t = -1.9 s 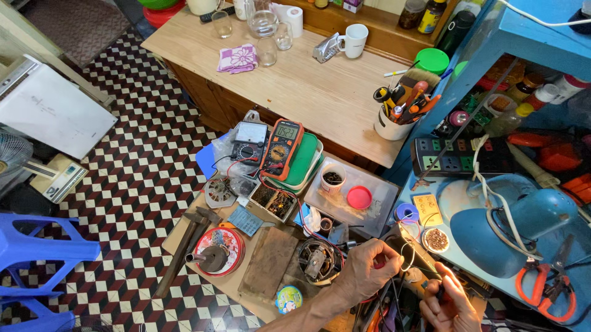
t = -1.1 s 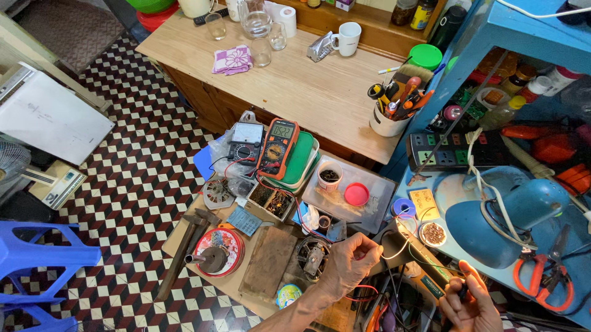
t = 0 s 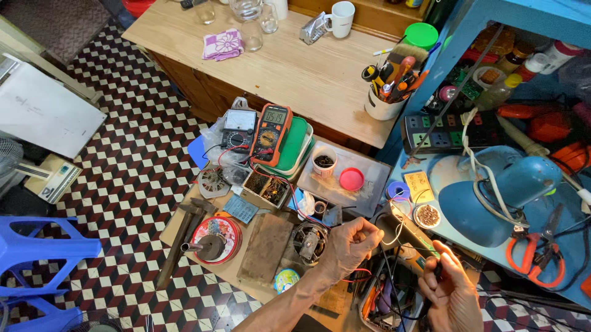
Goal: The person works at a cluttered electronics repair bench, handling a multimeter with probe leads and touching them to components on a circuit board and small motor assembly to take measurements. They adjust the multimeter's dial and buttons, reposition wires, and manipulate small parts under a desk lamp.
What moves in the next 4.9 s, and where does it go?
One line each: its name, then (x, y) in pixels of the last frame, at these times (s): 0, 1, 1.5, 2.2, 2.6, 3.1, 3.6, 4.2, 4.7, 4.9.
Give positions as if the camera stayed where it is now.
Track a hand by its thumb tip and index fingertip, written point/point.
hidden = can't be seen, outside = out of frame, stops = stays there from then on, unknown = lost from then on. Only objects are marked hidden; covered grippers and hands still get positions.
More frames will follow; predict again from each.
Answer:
red test probe with lead: (357, 240) (355, 227) (342, 228) (348, 242) (347, 248) (381, 269) (363, 250) (354, 230) (360, 240) (374, 248)
black test probe with lead: (439, 269) (437, 261) (424, 263) (430, 275) (425, 278) (419, 280) (439, 281) (420, 232) (447, 278) (433, 285)
left hand: (379, 235)/(376, 240) (375, 221)/(368, 227) (363, 225)/(356, 230) (369, 239)/(362, 244) (368, 247)/(360, 250) (405, 277)/(396, 276) (385, 249)/(381, 253) (370, 219)/(372, 227) (378, 235)/(378, 241) (395, 247)/(395, 252)
right hand: (448, 257)/(437, 245) (445, 247)/(435, 235) (433, 250)/(425, 240) (439, 263)/(430, 251) (432, 264)/(422, 251) (431, 268)/(421, 253) (444, 264)/(437, 250) (415, 227)/(428, 224) (438, 262)/(436, 260) (422, 269)/(424, 265)

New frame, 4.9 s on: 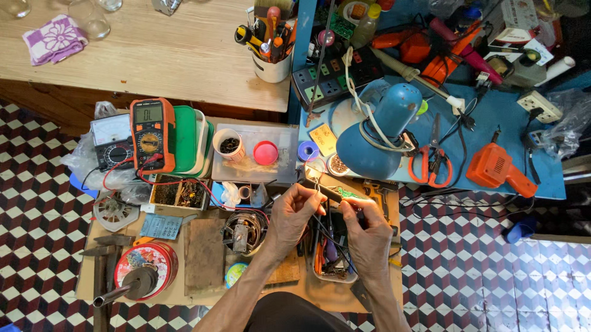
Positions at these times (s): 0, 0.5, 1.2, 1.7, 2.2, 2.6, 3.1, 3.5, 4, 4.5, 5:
red test probe with lead: (299, 205) (321, 210) (319, 209) (323, 208) (323, 209) (319, 207) (304, 193) (304, 194) (302, 193) stops
black test probe with lead: (358, 216) (361, 219) (349, 222) (348, 219) (351, 220) (349, 222) (338, 207) stops
left hand: (317, 196)/(319, 200) (340, 205)/(337, 208) (336, 202)/(334, 206) (340, 201)/(336, 206) (339, 201)/(335, 203) (337, 202)/(332, 204) (316, 186)/(312, 188) (317, 185)/(312, 189) (315, 186)/(312, 190) (307, 182)/(309, 188) (309, 183)/(310, 188)
right hand: (345, 206)/(347, 202) (357, 211)/(353, 206) (353, 226)/(347, 219) (353, 219)/(348, 211) (357, 217)/(351, 208) (353, 216)/(347, 209) (338, 194)/(334, 188) (341, 193)/(338, 188) (340, 191)/(334, 187) stops

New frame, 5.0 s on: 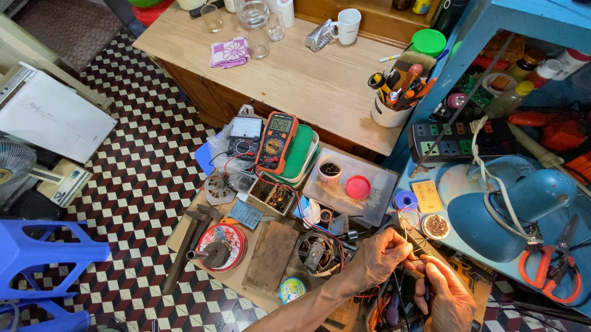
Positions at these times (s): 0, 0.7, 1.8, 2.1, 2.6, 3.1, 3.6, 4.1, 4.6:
red test probe with lead: (391, 249) (392, 249) (381, 251) (384, 246) (410, 241) (407, 226) (353, 253) (361, 258) (397, 289)
black test probe with lead: (428, 283) (428, 284) (465, 312) (506, 326) (501, 314) (512, 309) (461, 315) outside outside
left hand: (408, 246)/(405, 251) (408, 245)/(406, 252) (398, 244)/(398, 250) (400, 237)/(403, 245) (424, 233)/(425, 241) (418, 205)/(418, 213) (362, 243)/(363, 247) (379, 255)/(382, 256) (422, 297)/(414, 291)
right hand: (432, 266)/(428, 257) (433, 267)/(428, 258) (476, 297)/(468, 283) (523, 307)/(516, 296) (513, 296)/(506, 285) (523, 296)/(513, 284) (471, 297)/(463, 287) (483, 322)/(478, 309) (467, 313)/(457, 297)

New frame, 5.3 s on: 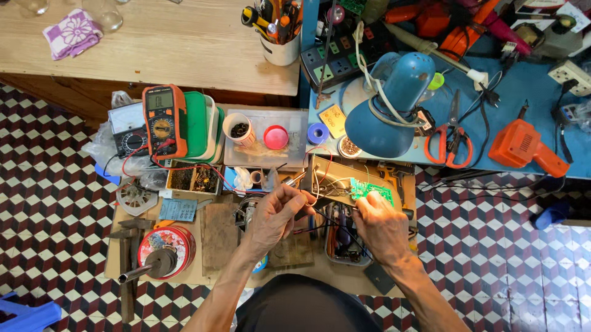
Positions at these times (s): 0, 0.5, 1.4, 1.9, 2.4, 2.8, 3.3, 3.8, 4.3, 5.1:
orange digital multimeter: (164, 122) (164, 122) (164, 122) (164, 122) (164, 122) (164, 122) (164, 122) (171, 109) (181, 109) (182, 111)
red test probe with lead: (294, 205) (287, 249) (309, 309) (328, 303) (322, 310) (288, 300) hidden hidden hidden hidden
black test probe with lead: (360, 210) (364, 251) (380, 253) (363, 249) (390, 231) (357, 276) (287, 274) (217, 272) stops
dark appliance housing with green circuit board and wires: (351, 186) (348, 218) stops
left hand: (299, 198)/(307, 202) (299, 246)/(307, 247) (330, 312)/(333, 304) (344, 295)/(346, 292) (316, 294)/(321, 284) (264, 277)/(269, 266) (170, 190)/(163, 183) (152, 121)/(155, 124) (161, 125)/(167, 133) (163, 126)/(169, 134)
right hand: (354, 213)/(361, 209) (352, 249)/(356, 243) (376, 257)/(367, 248) (362, 251)/(358, 258) (405, 237)/(394, 233) (357, 288)/(340, 277) (203, 258)/(201, 255) (163, 131)/(164, 126) (171, 135)/(170, 132) (167, 144)/(169, 138)

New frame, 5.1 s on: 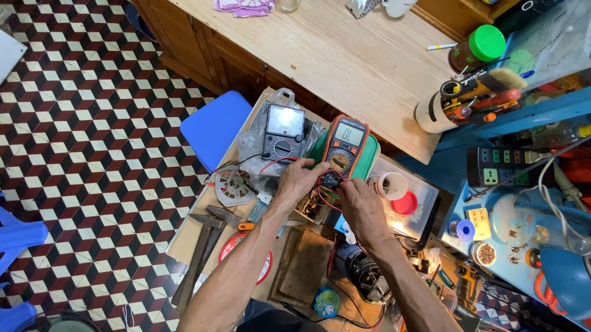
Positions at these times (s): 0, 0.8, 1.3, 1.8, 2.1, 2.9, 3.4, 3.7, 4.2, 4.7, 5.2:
orange digital multimeter: (343, 152) (342, 154) (343, 159) (342, 159) (340, 159) (341, 159) (340, 157) (350, 179) (358, 239) (368, 258) (365, 255)
left hand: (328, 164)/(311, 161) (336, 183)/(328, 154) (339, 192)/(335, 170) (339, 190)/(339, 183) (337, 191)/(334, 184) (331, 157)/(323, 148) (331, 154)/(318, 150) (341, 184)/(332, 171) (382, 269)/(371, 241) (391, 298)/(373, 257) (392, 296)/(367, 251)
right hand: (338, 192)/(343, 188) (347, 202)/(350, 184) (351, 215)/(360, 197) (353, 197)/(351, 183) (349, 195)/(348, 182) (343, 200)/(345, 186) (348, 180)/(346, 175) (370, 207)/(363, 191) (375, 277)/(369, 272) (375, 288)/(370, 284) (379, 292)/(372, 287)

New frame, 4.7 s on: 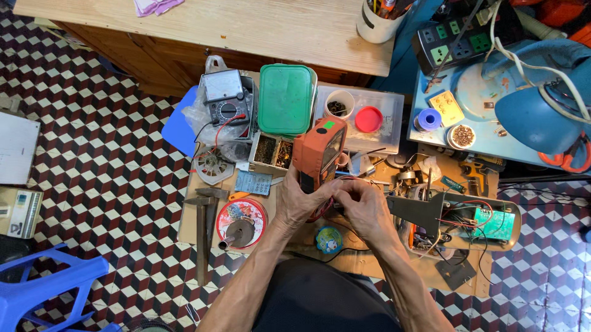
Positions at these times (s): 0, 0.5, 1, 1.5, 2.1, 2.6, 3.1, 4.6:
orange digital multimeter: (319, 164) (317, 164) (314, 167) (316, 165) (315, 166) (309, 168) (299, 169) (292, 169)
left hand: (337, 186)/(320, 159) (337, 184)/(315, 158) (330, 186)/(311, 158) (330, 184)/(311, 155) (326, 183)/(308, 151) (321, 183)/(307, 159) (312, 180)/(305, 159) (301, 178)/(294, 156)
right hand: (338, 191)/(338, 191) (337, 191)/(336, 191) (329, 186)/(331, 194) (327, 189)/(333, 192) (326, 188)/(329, 200) (327, 193)/(325, 204) (326, 191)/(320, 200) (326, 196)/(319, 193)

